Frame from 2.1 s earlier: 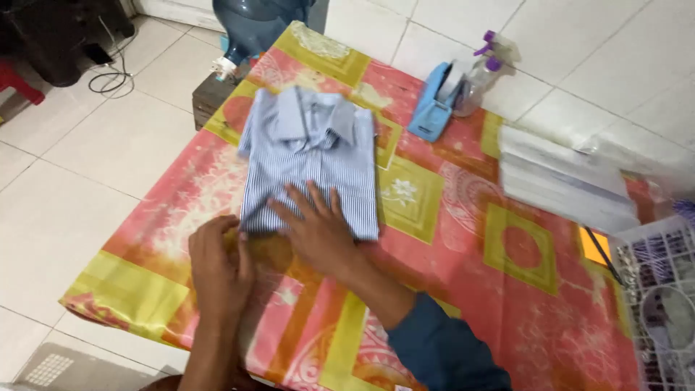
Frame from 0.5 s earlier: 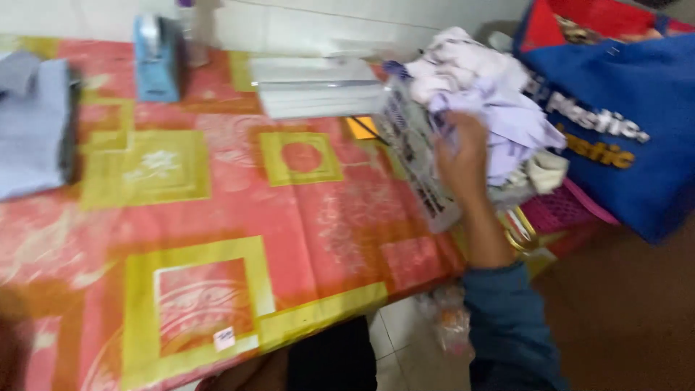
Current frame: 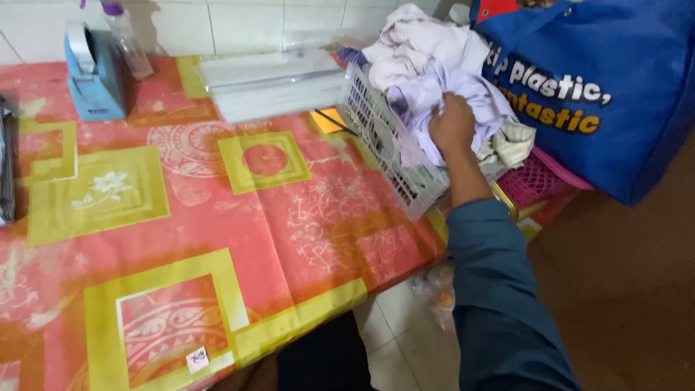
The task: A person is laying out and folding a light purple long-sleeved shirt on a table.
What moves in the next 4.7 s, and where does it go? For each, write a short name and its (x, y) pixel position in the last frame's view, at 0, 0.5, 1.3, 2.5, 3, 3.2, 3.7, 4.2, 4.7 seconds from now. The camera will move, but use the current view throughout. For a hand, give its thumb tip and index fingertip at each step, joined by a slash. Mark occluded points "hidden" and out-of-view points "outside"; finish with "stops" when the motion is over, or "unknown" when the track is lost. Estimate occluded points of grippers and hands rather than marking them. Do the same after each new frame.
light purple long-sleeved shirt: (451, 111) (519, 66) (175, 323) (181, 290) (186, 307) (191, 293) (231, 305) (201, 349) outside
right hand: (439, 112)/(442, 108) (453, 90)/(449, 92) (152, 211)/(146, 150) (370, 166)/(371, 163) (242, 273)/(233, 237) (150, 355)/(127, 318) (152, 297)/(147, 268) (160, 367)/(128, 351) (193, 346)/(212, 339)

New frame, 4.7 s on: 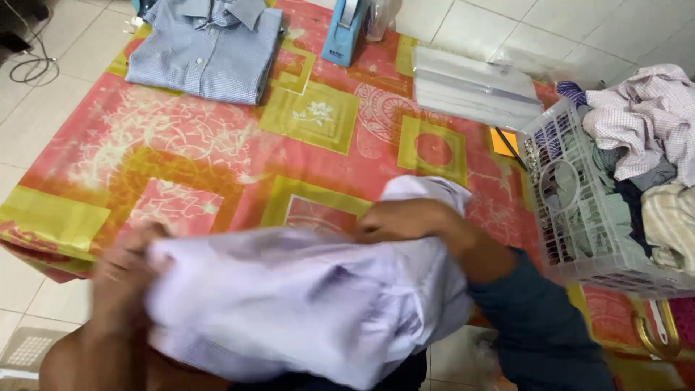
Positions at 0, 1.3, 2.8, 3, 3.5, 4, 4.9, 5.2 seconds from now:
light purple long-sleeved shirt: (315, 295) (354, 296) (336, 291) (351, 160) (350, 207) (354, 165) (367, 158) (351, 154)
left hand: (181, 265)/(173, 238) (195, 169)/(212, 138) (149, 268)/(156, 247) (164, 59)/(148, 82) (302, 114)/(292, 121) (353, 117)/(331, 101) (328, 97)/(334, 97) (344, 112)/(347, 109)
right hand: (349, 242)/(354, 249) (369, 269)/(378, 236) (571, 286)/(559, 280) (569, 118)/(589, 97) (435, 127)/(451, 126) (391, 126)/(400, 119) (421, 117)/(424, 117) (357, 117)/(358, 114)

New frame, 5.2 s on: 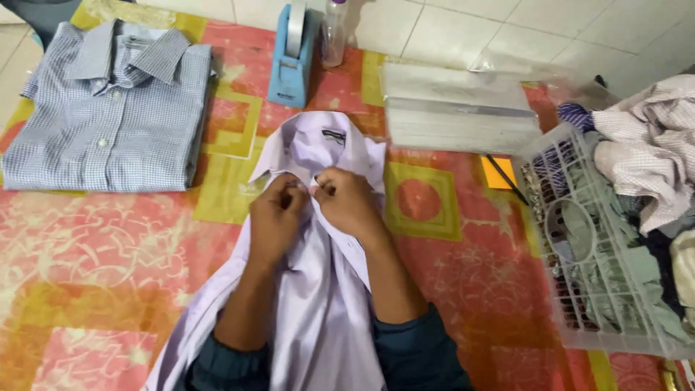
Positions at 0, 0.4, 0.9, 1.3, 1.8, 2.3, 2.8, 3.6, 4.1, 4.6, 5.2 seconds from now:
left hand: (298, 189)/(301, 184) (310, 201)/(306, 196) (327, 218)/(329, 201) (325, 215)/(328, 204) (319, 212)/(322, 205) (319, 213)/(322, 207) (315, 211)/(319, 209) (320, 214)/(321, 215) (318, 213)/(318, 210) stops
right hand: (316, 191)/(317, 185) (326, 205)/(326, 208) (333, 207)/(327, 210) (335, 207)/(330, 211) (336, 211)/(331, 208) (325, 217)/(326, 210) (324, 219)/(325, 211) (331, 214)/(327, 208) (329, 217)/(329, 211) (331, 216)/(329, 210) (326, 218)/(324, 209)

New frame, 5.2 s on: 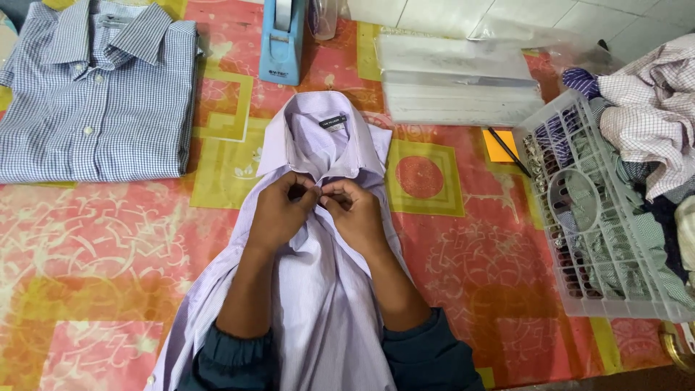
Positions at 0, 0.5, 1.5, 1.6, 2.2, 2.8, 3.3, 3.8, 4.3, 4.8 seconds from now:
light purple long-sleeved shirt: (315, 261) (316, 261) (321, 280) (322, 281) (320, 286) (310, 278) (297, 255) stops
left hand: (316, 191)/(314, 189) (310, 187)/(309, 188) (327, 230)/(325, 220) (327, 231)/(326, 224) (318, 232)/(321, 221) (305, 208)/(305, 202) (295, 190)/(292, 180) (290, 192)/(293, 180) (289, 194)/(290, 186) (286, 195)/(287, 188)
right hand: (325, 199)/(322, 190) (332, 213)/(330, 201) (345, 229)/(345, 232) (345, 230)/(346, 233) (347, 239)/(346, 234) (314, 208)/(316, 206) (304, 183)/(307, 178) (305, 186)/(302, 181) (304, 194)/(299, 184) (291, 195)/(294, 187)

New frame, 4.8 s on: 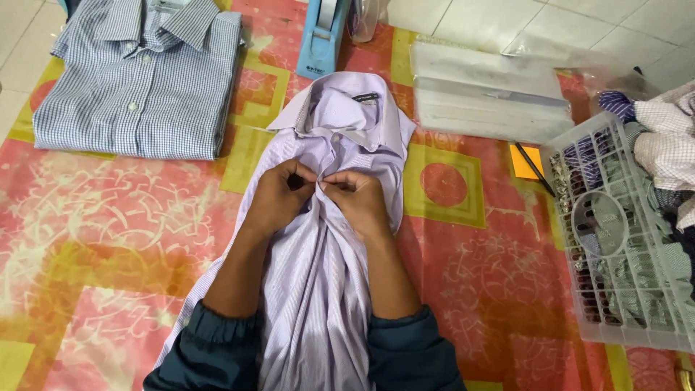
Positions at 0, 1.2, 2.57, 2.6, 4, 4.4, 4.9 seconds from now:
light purple long-sleeved shirt: (315, 243) (313, 244) (312, 244) (313, 244) (313, 244) (316, 249) (310, 276)
left hand: (314, 186)/(316, 180) (317, 182)/(315, 172) (319, 183)/(307, 177) (318, 183)/(306, 177) (315, 179)/(312, 167) (313, 172)/(307, 162) (277, 237)/(272, 229)
right hand: (320, 186)/(323, 179) (318, 185)/(324, 173) (326, 180)/(330, 170) (326, 180)/(330, 169) (320, 180)/(323, 172) (335, 233)/(336, 224) (338, 239)/(341, 230)

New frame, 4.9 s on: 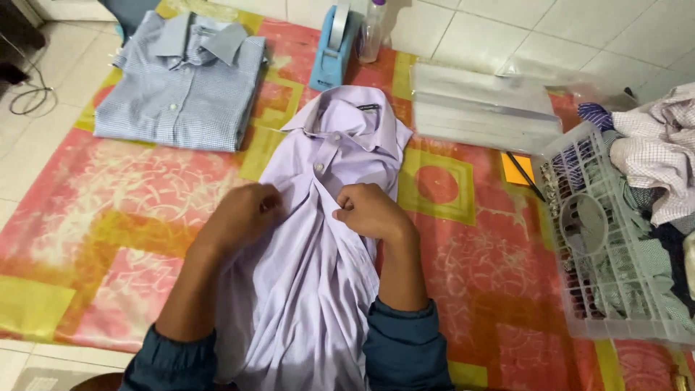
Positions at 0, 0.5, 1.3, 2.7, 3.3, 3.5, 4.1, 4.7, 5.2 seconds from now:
light purple long-sleeved shirt: (309, 248) (305, 276) (316, 256) (315, 241) stops
left hand: (283, 212)/(280, 207) (286, 218)/(279, 211) (318, 186)/(316, 181) (314, 185)/(310, 182) (310, 184)/(313, 178) (311, 183)/(313, 177) (309, 183)/(313, 178) (310, 182)/(312, 174) (313, 185)/(312, 180)
right hand: (334, 214)/(339, 210) (319, 213)/(325, 206) (328, 188)/(326, 191) (327, 186)/(322, 180) (321, 191)/(322, 184) (322, 188)/(322, 184) (329, 187)/(324, 182) (319, 191)/(319, 181) (319, 189)/(318, 180)

